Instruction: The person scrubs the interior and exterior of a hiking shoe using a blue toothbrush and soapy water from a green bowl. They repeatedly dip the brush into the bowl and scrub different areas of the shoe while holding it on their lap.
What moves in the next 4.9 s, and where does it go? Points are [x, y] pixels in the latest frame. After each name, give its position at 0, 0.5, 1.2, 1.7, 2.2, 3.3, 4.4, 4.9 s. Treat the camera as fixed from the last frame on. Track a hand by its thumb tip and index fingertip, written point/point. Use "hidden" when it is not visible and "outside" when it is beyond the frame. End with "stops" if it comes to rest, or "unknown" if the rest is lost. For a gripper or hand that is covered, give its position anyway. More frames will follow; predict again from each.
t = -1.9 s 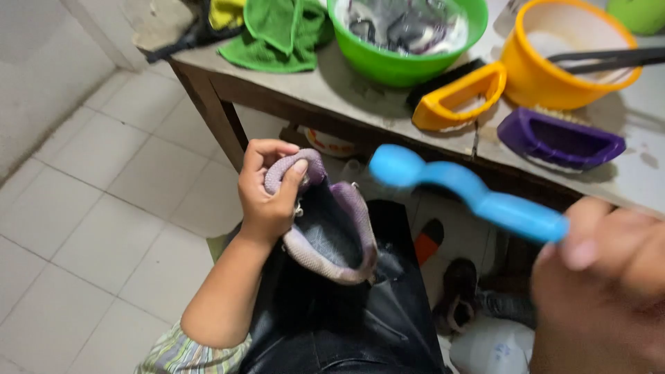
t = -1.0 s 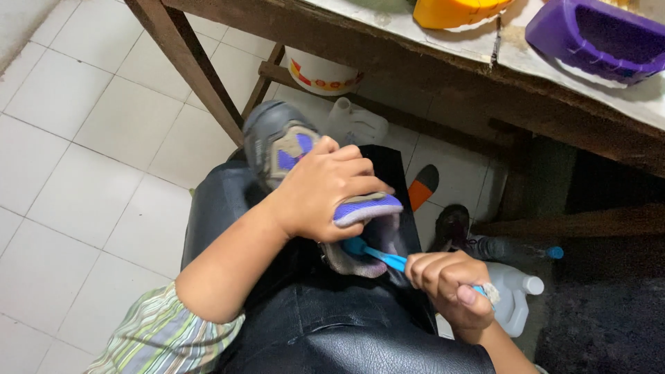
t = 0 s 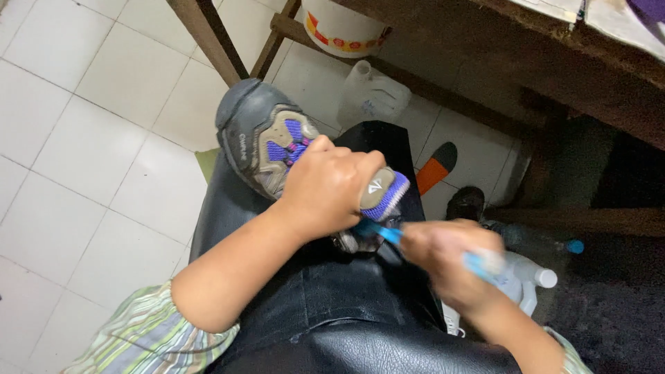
gray and purple hiking shoe: [303, 166] [290, 169] [287, 167] stops
blue long-handled brush: [426, 246] [408, 217] [486, 252] [417, 230] [407, 232] [488, 250] [459, 243] [522, 220]
left hand: [354, 193]/[370, 177] [345, 191]/[358, 165] [342, 182]/[349, 165] [339, 176]/[349, 160] [347, 190]/[357, 159] [344, 191]/[357, 167] [333, 181]/[345, 158] [339, 182]/[345, 160]
right hand: [435, 243]/[441, 271] [401, 190]/[409, 236] [561, 263]/[530, 297] [400, 214]/[389, 226] [379, 204]/[385, 234] [521, 245]/[518, 280] [471, 254]/[472, 263] [614, 233]/[572, 249]

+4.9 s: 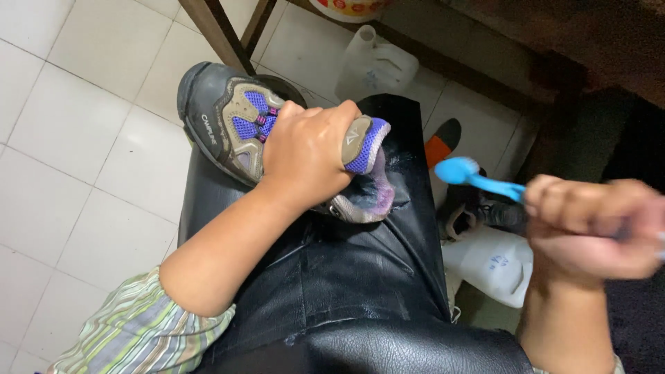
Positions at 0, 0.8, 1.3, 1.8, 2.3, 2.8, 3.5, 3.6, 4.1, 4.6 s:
blue long-handled brush: [545, 199] [473, 237] [441, 227] [424, 206] [421, 205] [567, 221] [526, 209] [481, 203] [538, 196] [487, 194]
left hand: [337, 158]/[345, 134] [344, 164]/[354, 135] [345, 163]/[354, 133] [338, 161]/[346, 132] [343, 162]/[350, 131] [333, 168]/[345, 140] [326, 148]/[332, 127] [323, 149]/[329, 127] [328, 147]/[329, 122] [332, 146]/[329, 123]
right hand: [659, 214]/[601, 231] [539, 211]/[516, 246] [456, 203]/[440, 261] [413, 169]/[418, 227] [390, 171]/[385, 208] [635, 179]/[556, 235] [613, 197]/[545, 233] [535, 183]/[506, 219] [620, 190]/[566, 220] [552, 176]/[512, 207]

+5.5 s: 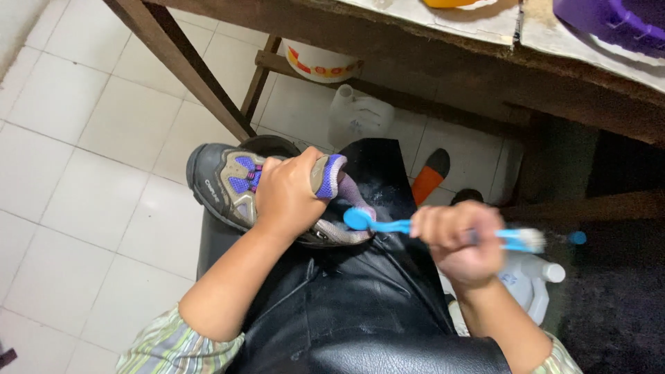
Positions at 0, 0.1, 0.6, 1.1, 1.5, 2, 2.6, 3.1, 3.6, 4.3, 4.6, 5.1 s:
gray and purple hiking shoe: [275, 195] [275, 197] [304, 198] [327, 189] [343, 203] [348, 187] [327, 146] [309, 90] [298, 89] [292, 105] [288, 126] [346, 213]
blue long-handled brush: [442, 230] [460, 219] [413, 260] [436, 241] [424, 250] [435, 225] outside outside outside outside outside [424, 207]
left hand: [317, 187]/[324, 171] [315, 190]/[317, 174] [292, 149]/[274, 156] [271, 195]/[221, 155] [299, 216]/[306, 137] [341, 180]/[336, 154] [302, 117]/[302, 119] [285, 33]/[298, 54] [286, 14]/[306, 48] [278, 41]/[248, 60] [273, 70]/[274, 97] [349, 211]/[336, 173]
right hand: [479, 220]/[462, 248] [507, 199]/[484, 230] [357, 254]/[363, 207] [389, 230]/[397, 223] [394, 246]/[383, 250] [386, 239]/[391, 214] unknown

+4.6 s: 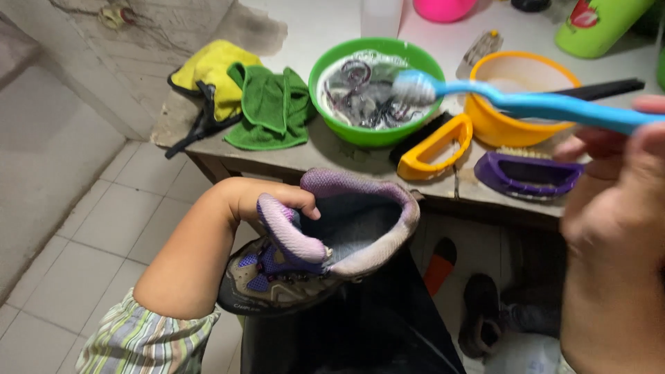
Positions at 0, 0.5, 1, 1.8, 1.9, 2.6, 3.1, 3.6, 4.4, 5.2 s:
gray and purple hiking shoe: [322, 244] [367, 307] [380, 312] [373, 316] [371, 314] [376, 307] [377, 308] [373, 309] stops
blue long-handled brush: [535, 104] [429, 297] [447, 315] [431, 319] [425, 321] [417, 318] [429, 334] [426, 337] [419, 363] [410, 353]
left hand: [312, 211]/[311, 225] [370, 304]/[356, 272] [384, 340]/[361, 286] [357, 355]/[357, 286] [352, 355]/[353, 286] [338, 336]/[348, 294] [389, 330]/[370, 271] [380, 314]/[370, 275] [377, 305]/[369, 270] [372, 306]/[363, 271]
right hand: [658, 133]/[633, 104] [486, 281]/[475, 292] [487, 282]/[467, 316] [434, 294]/[435, 307] [442, 293]/[434, 313] [435, 285]/[430, 307] [451, 334]/[443, 338] [437, 347]/[429, 351] outside [404, 347]/outside

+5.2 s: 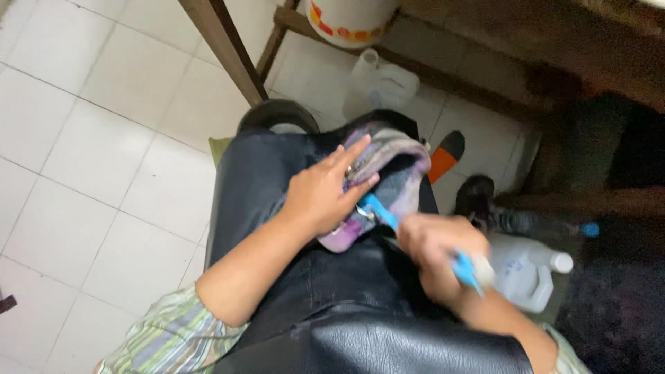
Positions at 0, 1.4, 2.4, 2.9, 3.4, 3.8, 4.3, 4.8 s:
gray and purple hiking shoe: [369, 185] [370, 182] [369, 185] [365, 182] [361, 179] [363, 180] [366, 179] [369, 135]
blue long-handled brush: [424, 241] [421, 226] [420, 230] [416, 229] [450, 224] [427, 212] [480, 227] hidden
left hand: [373, 181]/[369, 137] [369, 183]/[368, 136] [370, 184]/[366, 139] [368, 182]/[367, 138] [368, 174]/[363, 134] [372, 178]/[367, 135] [374, 175]/[372, 132] [331, 62]/[364, 31]
right hand: [421, 233]/[425, 275] [410, 207]/[414, 251] [403, 209]/[409, 240] [393, 208]/[410, 256] [430, 220]/[393, 212] [400, 191]/[389, 198] [442, 200]/[464, 228] unknown

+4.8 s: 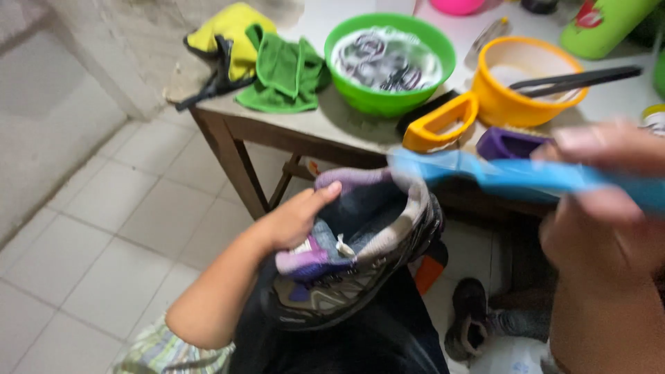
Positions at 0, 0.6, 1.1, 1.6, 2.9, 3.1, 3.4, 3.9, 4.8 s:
gray and purple hiking shoe: [353, 249] [338, 187] [337, 190] [337, 190] [366, 305] [369, 305] [369, 303] [380, 302] [353, 300]
blue long-handled brush: [530, 177] [456, 32] [448, 38] [431, 67] [429, 356] outside outside outside [404, 299]
left hand: [324, 206]/[343, 188] [369, 112]/[372, 145] [359, 118]/[367, 146] [363, 121]/[370, 152] [379, 289]/[358, 272] [393, 299]/[369, 271] [385, 281]/[360, 275] [401, 278]/[378, 278] [365, 267]/[341, 265]
right hand: [617, 177]/[568, 144] [437, 35]/[435, 31] [433, 52]/[426, 28] [416, 80]/[405, 64] outside outside outside outside [453, 329]/[409, 323]

